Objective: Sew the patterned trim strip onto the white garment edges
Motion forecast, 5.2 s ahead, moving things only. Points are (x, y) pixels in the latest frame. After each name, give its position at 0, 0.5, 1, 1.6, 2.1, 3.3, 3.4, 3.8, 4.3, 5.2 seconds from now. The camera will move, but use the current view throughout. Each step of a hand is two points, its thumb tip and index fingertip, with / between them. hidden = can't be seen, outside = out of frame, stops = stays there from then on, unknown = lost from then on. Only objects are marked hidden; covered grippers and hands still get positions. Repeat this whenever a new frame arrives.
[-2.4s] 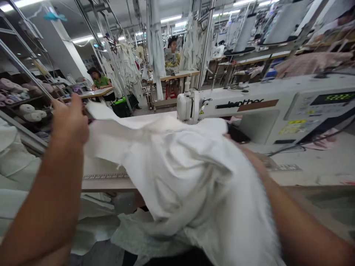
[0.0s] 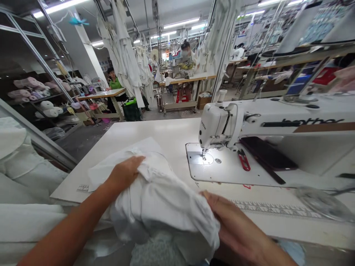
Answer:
white garment with patterned trim: (158, 203) (157, 193) (152, 172) (156, 172) (153, 169) (150, 172) (150, 172) (150, 168) (145, 173) (144, 172)
left hand: (137, 169)/(143, 157) (156, 139)/(160, 133) (176, 194)/(176, 195) (171, 208)/(177, 205) (177, 205)/(179, 212) (198, 197)/(189, 202) (193, 192)/(188, 198) (185, 182)/(194, 185) (168, 190)/(174, 192) (165, 202)/(168, 204)
right hand: (200, 191)/(203, 207) (192, 215)/(182, 218) (183, 186)/(173, 188) (180, 198)/(175, 199) (180, 200)/(180, 209) (203, 188)/(203, 190) (204, 191)/(203, 194) (204, 196)/(199, 168) (187, 193)/(180, 192) (179, 197)/(172, 201)

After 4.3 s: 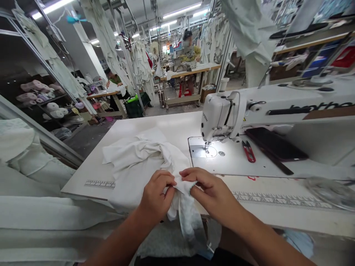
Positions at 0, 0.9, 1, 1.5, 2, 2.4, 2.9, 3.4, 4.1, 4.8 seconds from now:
white garment with patterned trim: (147, 166) (146, 166) (146, 166) (145, 166) (145, 160) (157, 162) (153, 145) (160, 146) stops
left hand: (170, 183)/(176, 184) (168, 194)/(171, 195) (167, 193)/(170, 195) (168, 197)/(175, 196) (138, 167)/(144, 165) (142, 156)/(157, 157) (200, 145)/(201, 145) (207, 160)/(207, 163) (208, 154)/(206, 156) (208, 153)/(206, 157)
right hand: (190, 185)/(182, 184) (181, 189)/(175, 192) (180, 189)/(176, 193) (180, 188)/(178, 195) (192, 149)/(185, 153) (202, 180)/(191, 175) (219, 168)/(215, 160) (220, 164)/(208, 159) (219, 160)/(215, 163) (224, 159)/(215, 160)

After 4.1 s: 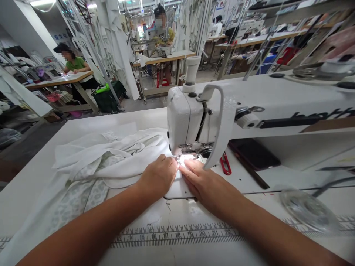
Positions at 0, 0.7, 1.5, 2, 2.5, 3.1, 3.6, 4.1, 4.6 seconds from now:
left hand: (176, 168)/(175, 170) (176, 168)/(174, 173) (180, 170)/(177, 173) (175, 169)/(177, 173) (178, 177)/(176, 179) (187, 178)/(178, 172) (181, 174)/(177, 177) (174, 176)/(180, 176) (174, 170)/(178, 171)
right hand: (189, 178)/(184, 181) (194, 177)/(184, 178) (190, 169)/(188, 174) (194, 168)/(189, 174) (196, 171)/(191, 178) (186, 169)/(184, 172) (195, 172)/(193, 179) (200, 175)/(191, 176) (197, 169)/(191, 170)

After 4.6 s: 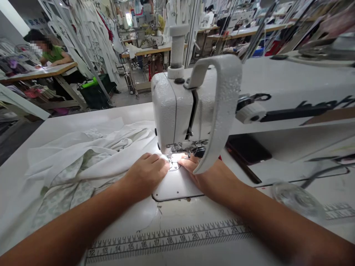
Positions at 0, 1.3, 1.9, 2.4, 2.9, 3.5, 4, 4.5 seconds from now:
white garment with patterned trim: (86, 168) (92, 161) (96, 177) (98, 163) (98, 170) (98, 166) (95, 182) (87, 191)
left hand: (165, 170)/(169, 170) (159, 163)/(166, 160) (144, 220)/(165, 204) (161, 169)/(165, 170) (164, 172)/(171, 167) (163, 163)/(168, 161) outside (158, 200)/(152, 172)

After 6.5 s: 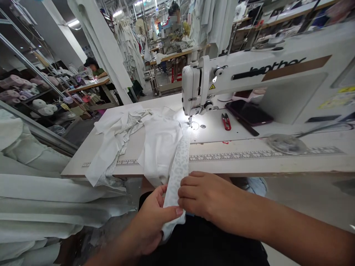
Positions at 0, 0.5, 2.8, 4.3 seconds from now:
white garment with patterned trim: (150, 148) (155, 143) (160, 132) (156, 135)
left hand: (188, 212)/(180, 189) (188, 170)/(187, 164) (199, 140)/(199, 132) (197, 152)/(194, 138)
right hand: (183, 207)/(188, 215) (223, 222)/(205, 214) unknown

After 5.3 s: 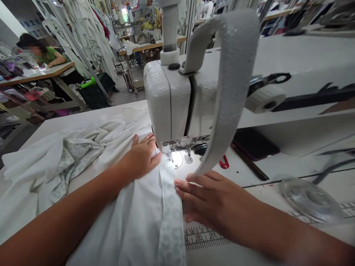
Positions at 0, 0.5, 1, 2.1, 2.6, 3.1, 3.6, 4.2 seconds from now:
white garment with patterned trim: (108, 163) (104, 158) (96, 205) (97, 205) (97, 226) (97, 203) (101, 178) (96, 154)
right hand: (184, 213)/(175, 193) (176, 195)/(169, 177) outside unknown

